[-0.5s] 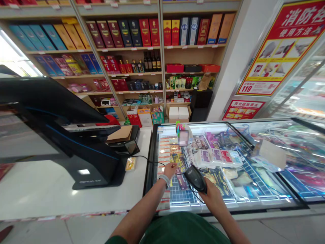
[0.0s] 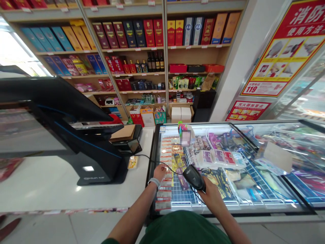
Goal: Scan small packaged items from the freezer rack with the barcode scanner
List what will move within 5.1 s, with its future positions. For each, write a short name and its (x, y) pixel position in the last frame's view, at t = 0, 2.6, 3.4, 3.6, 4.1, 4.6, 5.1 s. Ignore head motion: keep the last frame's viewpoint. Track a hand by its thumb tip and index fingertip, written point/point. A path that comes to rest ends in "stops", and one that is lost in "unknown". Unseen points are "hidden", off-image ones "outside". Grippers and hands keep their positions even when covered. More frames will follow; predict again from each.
small yellow and white packet: (133, 162) (145, 162) (160, 153) (160, 153) (162, 153) (161, 156) (162, 156)
left hand: (165, 169)/(167, 167) (144, 163)/(145, 161) (153, 155)/(159, 154) (153, 154)/(159, 152) (162, 155)/(161, 155) (161, 157)/(160, 156) (164, 160)/(163, 155)

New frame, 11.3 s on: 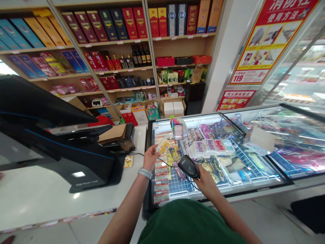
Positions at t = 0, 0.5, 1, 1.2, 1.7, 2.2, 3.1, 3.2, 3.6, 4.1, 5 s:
black barcode scanner: (189, 167) (192, 169) (200, 172) (203, 173) (205, 176) (205, 174) (207, 175) (207, 175) (201, 172) (192, 169) (192, 170)
small yellow and white packet: (164, 146) (167, 147) (182, 146) (190, 146) (197, 146) (199, 145) stops
left hand: (161, 152)/(159, 146) (165, 152)/(162, 147) (181, 151)/(178, 145) (189, 150)/(185, 145) (195, 149)/(192, 144) (196, 149)/(194, 146) (197, 153)/(193, 149) (195, 153)/(192, 149) (182, 155)/(180, 153) (160, 168)/(160, 165) (158, 172)/(158, 167)
right hand: (195, 177)/(192, 168) (198, 178)/(195, 170) (205, 182)/(202, 173) (209, 185)/(206, 174) (212, 188)/(207, 176) (209, 187)/(205, 174) (212, 188)/(206, 175) (212, 188)/(206, 176) (206, 184)/(202, 173) (197, 179)/(193, 170) (198, 179)/(194, 171)

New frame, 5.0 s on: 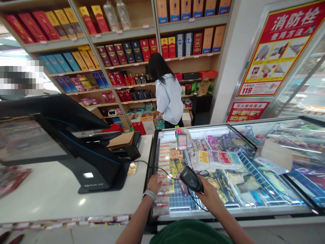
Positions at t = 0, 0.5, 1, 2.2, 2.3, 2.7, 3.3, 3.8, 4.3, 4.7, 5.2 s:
small yellow and white packet: (132, 167) (132, 167) (132, 167) (138, 172) (138, 172) (139, 173) (146, 169) (156, 164) (160, 161) (162, 162) (160, 166)
left hand: (160, 181)/(160, 176) (153, 180)/(152, 174) (145, 175)/(141, 167) (139, 180)/(137, 175) (138, 178)/(137, 173) (139, 178)/(136, 174) (142, 172)/(145, 171) (151, 165)/(154, 166) (158, 164)/(159, 164) (159, 167)/(158, 165) (156, 164)/(160, 163)

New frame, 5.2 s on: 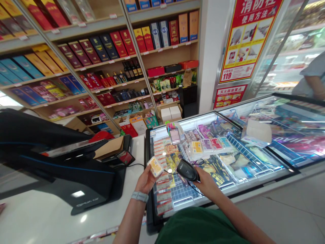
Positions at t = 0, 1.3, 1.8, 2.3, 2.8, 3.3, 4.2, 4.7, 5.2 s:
small yellow and white packet: (155, 167) (158, 160) (160, 156) stops
left hand: (151, 165)/(155, 163) (159, 168)/(154, 163) (157, 163)/(154, 158) stops

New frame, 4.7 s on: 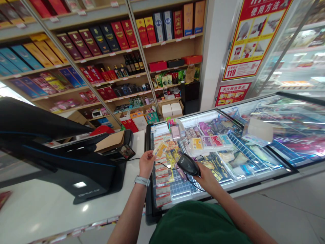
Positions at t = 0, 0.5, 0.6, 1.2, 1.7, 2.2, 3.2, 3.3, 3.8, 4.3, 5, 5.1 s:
black barcode scanner: (189, 165) (189, 165) (189, 165) (189, 166) (189, 165) (189, 165) (201, 167) (205, 167) (213, 170) (209, 169) (183, 159) (177, 160)
small yellow and white packet: (160, 149) (161, 149) (161, 149) (161, 149) (161, 149) (162, 148) (188, 144) (192, 143) (199, 143) stops
left hand: (156, 156)/(153, 152) (157, 156)/(155, 152) (157, 156)/(155, 152) (157, 156)/(154, 152) (157, 155)/(154, 152) (158, 156)/(155, 152) (187, 150)/(183, 149) (191, 149)/(187, 148) (198, 147)/(193, 148) (192, 151)/(189, 151) (191, 171)/(187, 161) (183, 169)/(180, 163)
right hand: (195, 175)/(191, 167) (195, 174)/(191, 167) (195, 175)/(191, 168) (195, 175)/(192, 169) (195, 175)/(192, 169) (195, 174)/(192, 168) (206, 177)/(203, 168) (208, 177)/(206, 169) (214, 179)/(214, 171) (211, 178)/(210, 170) (186, 170)/(183, 163) (184, 168)/(180, 162)

